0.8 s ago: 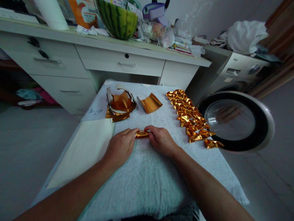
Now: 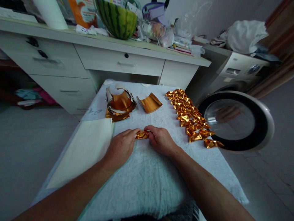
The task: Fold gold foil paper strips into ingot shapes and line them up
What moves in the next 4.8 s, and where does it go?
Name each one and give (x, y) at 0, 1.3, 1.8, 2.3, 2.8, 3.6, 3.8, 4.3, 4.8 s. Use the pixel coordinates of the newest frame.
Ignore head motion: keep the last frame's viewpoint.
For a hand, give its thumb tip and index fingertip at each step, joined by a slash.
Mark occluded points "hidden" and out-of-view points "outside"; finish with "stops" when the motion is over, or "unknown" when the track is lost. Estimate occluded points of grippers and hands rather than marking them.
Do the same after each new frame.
left hand: (135, 136)/(140, 131) (133, 136)/(139, 130) (134, 136)/(140, 131) (136, 135)/(141, 130) (134, 136)/(140, 132) (135, 136)/(140, 133) (136, 135)/(141, 133) (137, 133)/(139, 135) (139, 135)/(137, 136)
right hand: (150, 134)/(144, 131) (147, 136)/(141, 132) (148, 135)/(142, 133) (151, 134)/(145, 130) (149, 134)/(145, 135) (147, 139)/(143, 128) (149, 136)/(146, 136) (153, 133)/(153, 132) (156, 135)/(154, 133)

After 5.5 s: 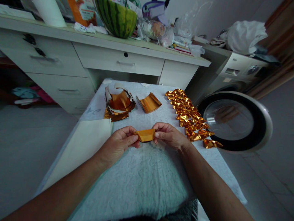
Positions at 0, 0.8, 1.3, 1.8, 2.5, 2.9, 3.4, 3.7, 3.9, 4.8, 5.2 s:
folded gold foil ingot: (146, 136) (146, 139) (147, 139) (146, 137) (147, 133) (147, 133) (147, 134) (157, 122) (169, 115) (189, 114) (188, 115)
left hand: (140, 136)/(137, 137) (142, 140)/(137, 140) (141, 136)/(137, 136) (141, 136)/(137, 136) (139, 140)/(143, 143) (137, 141)/(142, 143) (136, 140)/(146, 129) (137, 140)/(145, 127) (138, 141)/(145, 129) (139, 141)/(145, 133) (135, 137)/(139, 135)
right hand: (155, 135)/(154, 134) (152, 138)/(151, 136) (155, 140)/(155, 138) (152, 136)/(153, 133) (153, 127)/(153, 127) (152, 128)/(152, 127) (152, 129)/(153, 128) (164, 122)/(164, 121) (176, 116)/(177, 113) (200, 110)/(197, 109) (159, 117)/(157, 118)

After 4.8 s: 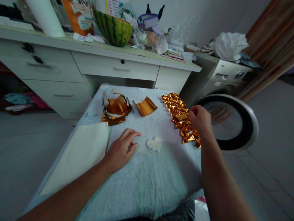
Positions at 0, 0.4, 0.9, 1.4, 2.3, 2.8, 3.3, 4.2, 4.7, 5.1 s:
left hand: (136, 144)/(142, 136) (132, 140)/(136, 138) (121, 130)/(122, 126) (124, 131)/(125, 128) (125, 133)/(127, 129) stops
right hand: (192, 113)/(190, 111) (155, 120)/(152, 121) (133, 121)/(130, 122) (142, 115)/(140, 113) (141, 116)/(138, 111) (143, 113)/(140, 115) (140, 116)/(140, 114) (135, 114)/(137, 117) stops

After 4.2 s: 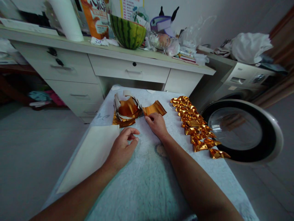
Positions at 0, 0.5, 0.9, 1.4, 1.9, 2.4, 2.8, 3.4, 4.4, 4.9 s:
gold foil paper sheet: (154, 110) (154, 110) (154, 110) (152, 111) (149, 119) (145, 134) (153, 136) (152, 136) (149, 143) (149, 145)
left hand: (137, 138)/(138, 134) (137, 138)/(138, 134) (137, 138)/(139, 134) (137, 138)/(139, 134) (139, 137)/(133, 125) (139, 140)/(141, 138) (137, 145)/(145, 146) (141, 143)/(141, 140) (146, 155)/(147, 148) (144, 145)/(141, 146)
right hand: (145, 117)/(146, 120) (144, 117)/(147, 119) (146, 117)/(147, 119) (154, 116)/(152, 118) (159, 130)/(157, 129) (158, 140)/(156, 138) (160, 133)/(161, 132) (165, 129)/(165, 130) (161, 146)/(159, 147) (156, 145)/(160, 145)

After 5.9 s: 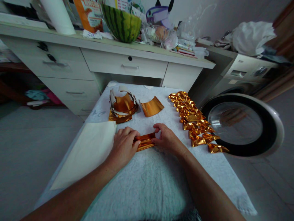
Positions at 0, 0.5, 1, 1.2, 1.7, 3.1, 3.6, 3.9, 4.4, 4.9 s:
left hand: (138, 140)/(139, 139) (137, 135)/(136, 129) (141, 136)/(138, 135) (140, 136)/(138, 137) (141, 137)/(139, 139) (140, 134)/(137, 137) stops
right hand: (153, 140)/(153, 128) (152, 135)/(157, 134) (153, 133)/(157, 126) (153, 133)/(156, 126) (153, 131)/(158, 132) (152, 130)/(152, 133) stops

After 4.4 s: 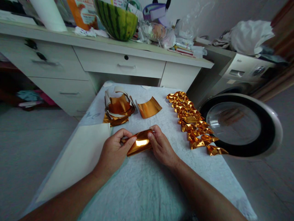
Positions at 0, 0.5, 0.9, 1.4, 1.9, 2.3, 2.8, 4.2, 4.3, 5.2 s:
gold foil paper sheet: (141, 142) (140, 143) (140, 143) (140, 139) (138, 139) (140, 138) (143, 137) (143, 138) (143, 138) (146, 138)
left hand: (136, 138)/(132, 141) (135, 138)/(132, 140) (137, 137)/(135, 134) (138, 137)/(133, 130) (135, 137)/(132, 134) (134, 139)/(130, 124) (141, 144)/(143, 132) (149, 161)/(152, 146) (148, 161)/(150, 147) (141, 160)/(139, 149)
right hand: (148, 133)/(148, 136) (149, 133)/(148, 137) (150, 133)/(149, 137) (151, 131)/(151, 135) (149, 132)/(148, 134) (149, 133)/(150, 126) (153, 132)/(153, 126) (154, 140)/(151, 140) (154, 139)/(151, 140) (150, 143)/(156, 128)

